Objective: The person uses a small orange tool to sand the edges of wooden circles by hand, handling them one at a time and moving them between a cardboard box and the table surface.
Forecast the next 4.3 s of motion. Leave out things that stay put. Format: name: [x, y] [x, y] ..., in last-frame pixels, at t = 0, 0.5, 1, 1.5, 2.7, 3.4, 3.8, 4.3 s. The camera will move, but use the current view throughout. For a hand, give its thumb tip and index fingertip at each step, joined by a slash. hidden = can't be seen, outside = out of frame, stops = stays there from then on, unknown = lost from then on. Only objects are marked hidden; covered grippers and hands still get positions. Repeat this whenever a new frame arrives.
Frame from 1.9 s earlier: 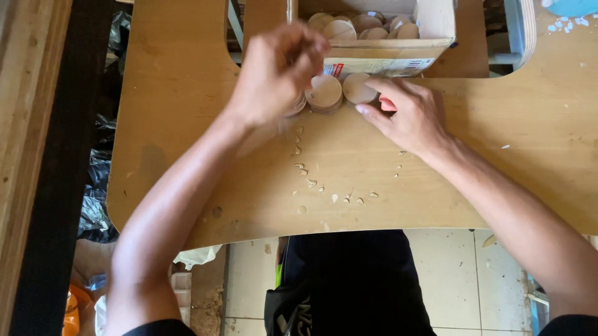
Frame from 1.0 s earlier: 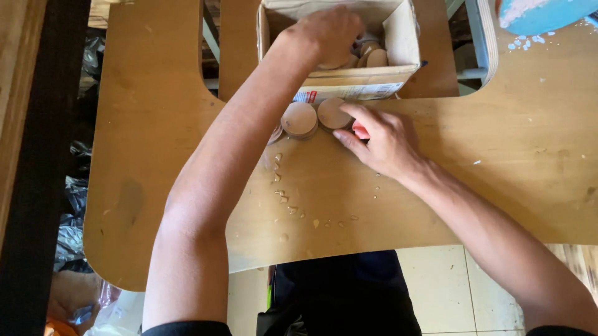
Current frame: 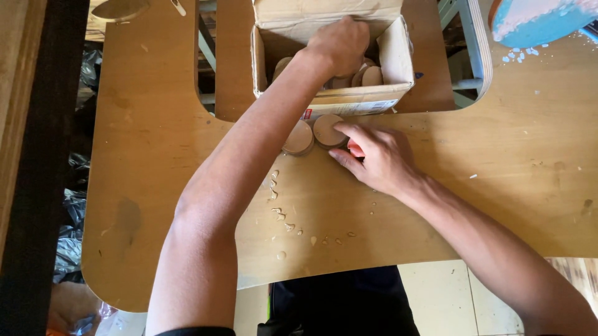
small orange sanding tool: [354, 147] [359, 147] [383, 158] [372, 164] [356, 190] [353, 172] [340, 180] [334, 179]
wooden circle: hidden [362, 44] [343, 138] [333, 175] [323, 171] [319, 176] [319, 174] [313, 170]
left hand: [351, 50]/[357, 43] [340, 33]/[345, 34] [319, 144]/[323, 142] [313, 193]/[316, 187] [313, 183]/[318, 187] [314, 185]/[315, 186] [308, 184]/[315, 186] [304, 179]/[312, 183]
right hand: [333, 152]/[338, 131] [336, 151]/[340, 129] [376, 136]/[356, 130] [355, 170]/[344, 151] [331, 184]/[337, 190] [344, 179]/[349, 160] [331, 177]/[327, 165] [324, 185]/[319, 175]

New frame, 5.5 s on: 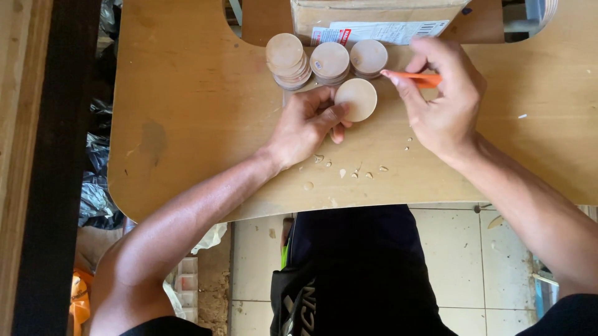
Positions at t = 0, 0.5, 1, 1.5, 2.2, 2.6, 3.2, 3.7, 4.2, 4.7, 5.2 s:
small orange sanding tool: [413, 79] [367, 82] [375, 86] [380, 90] [380, 87] [381, 95] [371, 99] [381, 99] [376, 103] [390, 100] [379, 117]
wooden circle: [356, 100] [346, 90] [343, 90] [344, 92] [349, 99] stops
left hand: [346, 106]/[345, 120] [336, 94]/[338, 108] [334, 94]/[338, 104] [334, 95]/[340, 107] [336, 102]/[343, 111] [333, 100]/[342, 110] [333, 97]/[342, 109] [336, 98]/[340, 113] [336, 102]/[340, 116] [334, 104]/[346, 112] [333, 102]/[344, 111]
right hand: [396, 67]/[416, 44] [373, 93]/[361, 84] [369, 99]/[361, 85] [379, 100]/[363, 97] [374, 101]/[365, 98] [377, 111]/[367, 101] [371, 109]/[368, 101] [369, 98]/[371, 93] [365, 103]/[366, 89] [377, 97]/[378, 90] [363, 114]/[363, 108]

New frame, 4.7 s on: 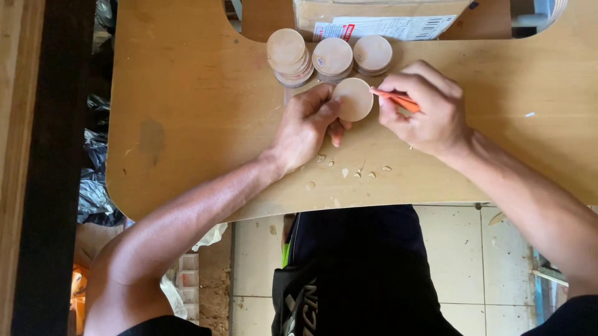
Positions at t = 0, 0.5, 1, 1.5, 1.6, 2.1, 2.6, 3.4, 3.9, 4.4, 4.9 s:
small orange sanding tool: [396, 98] [385, 115] [374, 114] [384, 113] [389, 103] [393, 103] [377, 107] [378, 110] [373, 93] [382, 109] [374, 101]
right hand: [382, 95]/[384, 87] [368, 112]/[368, 107] [364, 111]/[364, 109] [367, 109]/[367, 106] [373, 99]/[374, 95] [373, 95]/[376, 93] [377, 97]/[375, 103] [372, 109]/[361, 108] [378, 92]/[371, 94] [372, 109]/[366, 113] [378, 100]/[373, 104]

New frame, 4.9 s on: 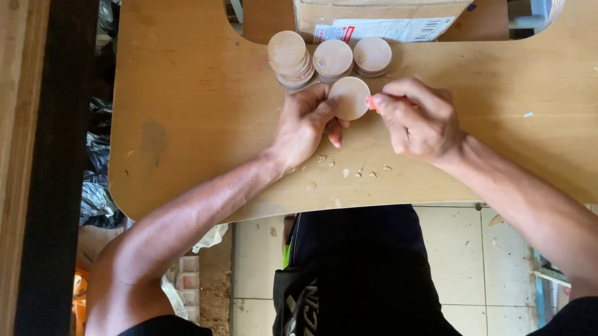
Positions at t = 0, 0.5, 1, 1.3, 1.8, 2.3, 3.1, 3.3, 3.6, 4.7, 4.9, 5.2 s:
small orange sanding tool: [375, 102] [385, 108] [385, 111] [384, 114] [384, 95] [384, 112] [381, 120] [380, 101] [379, 118] [372, 106] [373, 101] [373, 98]
left hand: [338, 102]/[346, 111] [337, 99]/[346, 106] [339, 102]/[348, 111] [340, 103]/[348, 111] [343, 105]/[349, 113] [341, 103]/[347, 107] [345, 93]/[344, 110] [352, 101]/[353, 107] [350, 98]/[349, 103] [343, 104]/[345, 112] stops
right hand: [379, 100]/[375, 105] [374, 105]/[373, 111] [368, 114]/[362, 117] [372, 115]/[365, 119] [383, 97]/[375, 99] [375, 113]/[366, 116] [370, 121]/[360, 118] [384, 105]/[377, 99] [369, 116]/[361, 113] [376, 105]/[371, 99] [379, 100]/[374, 95] [380, 98]/[377, 94]

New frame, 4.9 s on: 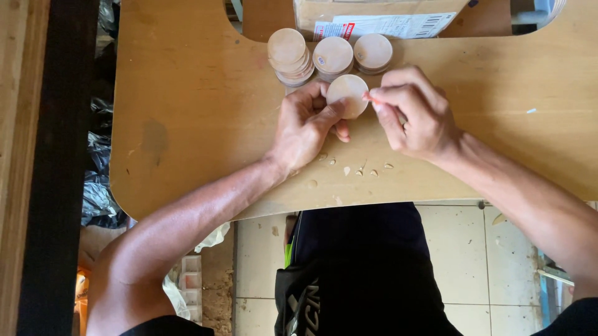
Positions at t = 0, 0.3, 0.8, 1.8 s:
small orange sanding tool: [374, 98] [374, 95] [378, 106] [366, 115]
right hand: [380, 97]/[375, 92] [381, 95]/[378, 91] [374, 105]/[369, 105] [367, 112]/[364, 117]

